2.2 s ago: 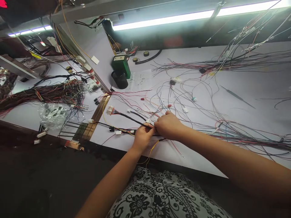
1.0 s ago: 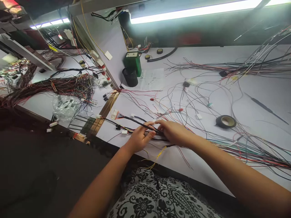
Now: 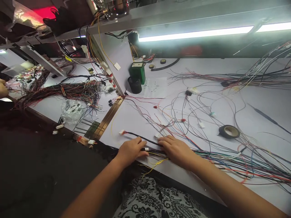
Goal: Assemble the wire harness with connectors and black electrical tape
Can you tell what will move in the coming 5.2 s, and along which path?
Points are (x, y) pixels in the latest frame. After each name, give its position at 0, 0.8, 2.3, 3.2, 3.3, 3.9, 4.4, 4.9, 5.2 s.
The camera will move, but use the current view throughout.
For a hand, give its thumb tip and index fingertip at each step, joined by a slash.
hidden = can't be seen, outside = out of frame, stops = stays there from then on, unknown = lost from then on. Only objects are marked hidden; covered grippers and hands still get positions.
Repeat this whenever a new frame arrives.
multicolored wire harness with white connectors: (178, 154) (177, 156) (178, 157) (189, 157) stops
left hand: (148, 154)/(145, 143) (133, 141)/(132, 136) (134, 161)/(129, 154) (155, 155)/(158, 154) (163, 155)/(168, 153) (169, 156)/(170, 155) (173, 166)/(172, 164) (167, 157)/(170, 159) (169, 151)/(173, 145)
right hand: (163, 148)/(158, 145) (163, 150)/(158, 139) (171, 166)/(171, 167) (194, 182)/(189, 172) (194, 181)/(186, 173) (195, 172)/(189, 168) (175, 187)/(169, 183) (174, 185)/(168, 184) (183, 161)/(176, 155)

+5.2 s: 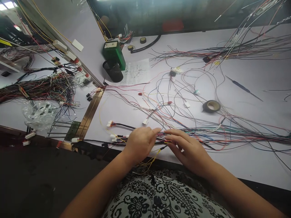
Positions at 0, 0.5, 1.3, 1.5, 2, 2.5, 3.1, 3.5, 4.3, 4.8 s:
multicolored wire harness with white connectors: (176, 137) (176, 137) (175, 137) (175, 137) (175, 137) (173, 138) (172, 139) (169, 139) (168, 140) (172, 139)
left hand: (156, 137)/(160, 131) (157, 139)/(160, 137) (158, 136)/(158, 138) (158, 141)/(160, 140) (138, 137)/(139, 140) (136, 146)/(138, 137) (125, 145)/(131, 143) (123, 148)/(131, 145) (114, 142)/(115, 134) (142, 134)/(141, 131)
right hand: (171, 145)/(163, 140) (177, 134)/(172, 131) (167, 136)/(165, 139) (167, 137)/(164, 139) (163, 139)/(159, 135) (164, 148)/(161, 149) (163, 139)/(159, 138) (158, 138)/(158, 141) (163, 134)/(162, 134) (166, 131)/(162, 125)

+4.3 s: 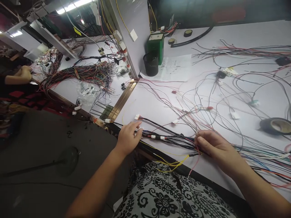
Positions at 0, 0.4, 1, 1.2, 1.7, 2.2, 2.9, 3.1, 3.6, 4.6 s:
multicolored wire harness with white connectors: (206, 147) (211, 147) (212, 147) (212, 148) (214, 149) (213, 149) (212, 147) (212, 147) (219, 149) (209, 145)
left hand: (143, 131)/(144, 124) (175, 131)/(173, 128) (159, 151)/(160, 146) (163, 152)/(161, 152) (172, 145)/(168, 147) (130, 113)/(130, 110) (135, 91)/(135, 90) (138, 92)/(138, 89) unknown
right hand: (198, 138)/(196, 138) (204, 137)/(196, 129) (201, 137)/(195, 132) (206, 142)/(199, 138) (197, 155)/(189, 143) (197, 153)/(187, 144) (201, 144)/(195, 144) (202, 137)/(197, 141) (185, 134)/(177, 127) (199, 139)/(195, 136)

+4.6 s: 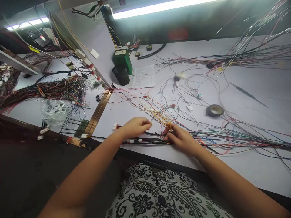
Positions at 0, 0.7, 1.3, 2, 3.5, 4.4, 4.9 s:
multicolored wire harness with white connectors: (175, 137) (175, 137) (174, 137) (173, 138) (166, 137) (170, 138) (171, 139)
left hand: (152, 126)/(152, 128) (154, 128)/(157, 126) (147, 169)/(144, 178) (164, 129)/(162, 127) (81, 94)/(84, 93) (135, 112)/(140, 115) (132, 116)/(136, 117)
right hand: (168, 134)/(166, 132) (165, 133)/(167, 134) (162, 135)/(163, 132) (163, 138)/(161, 135) (166, 131)/(161, 128) (160, 116)/(161, 118) (153, 121)/(154, 119)

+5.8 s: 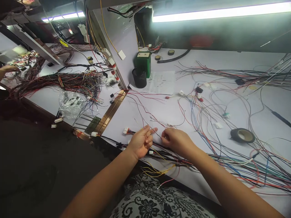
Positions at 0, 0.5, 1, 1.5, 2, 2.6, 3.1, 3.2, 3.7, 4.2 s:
left hand: (150, 126)/(151, 128) (103, 91)/(106, 89) (113, 98)/(116, 101) (165, 127)/(169, 131) (170, 126)/(172, 128) (170, 127)/(172, 128) (171, 126)/(172, 128) (171, 125)/(173, 128) (111, 100)/(116, 99) (77, 106)/(77, 107)
right hand: (163, 138)/(164, 140) (167, 141)/(168, 144) (179, 129)/(181, 131) (184, 132)/(186, 136) (187, 137)/(185, 132) (183, 133)/(184, 131) (182, 132)/(189, 133) (182, 133)/(188, 134) (182, 132)/(182, 129) (180, 131)/(186, 120)

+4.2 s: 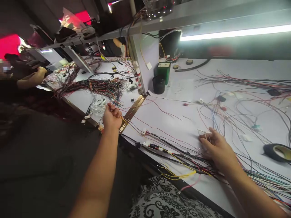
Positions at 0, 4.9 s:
black electrical tape roll: (279, 153) (288, 146)
right hand: (201, 137)/(208, 127) outside/(282, 143)

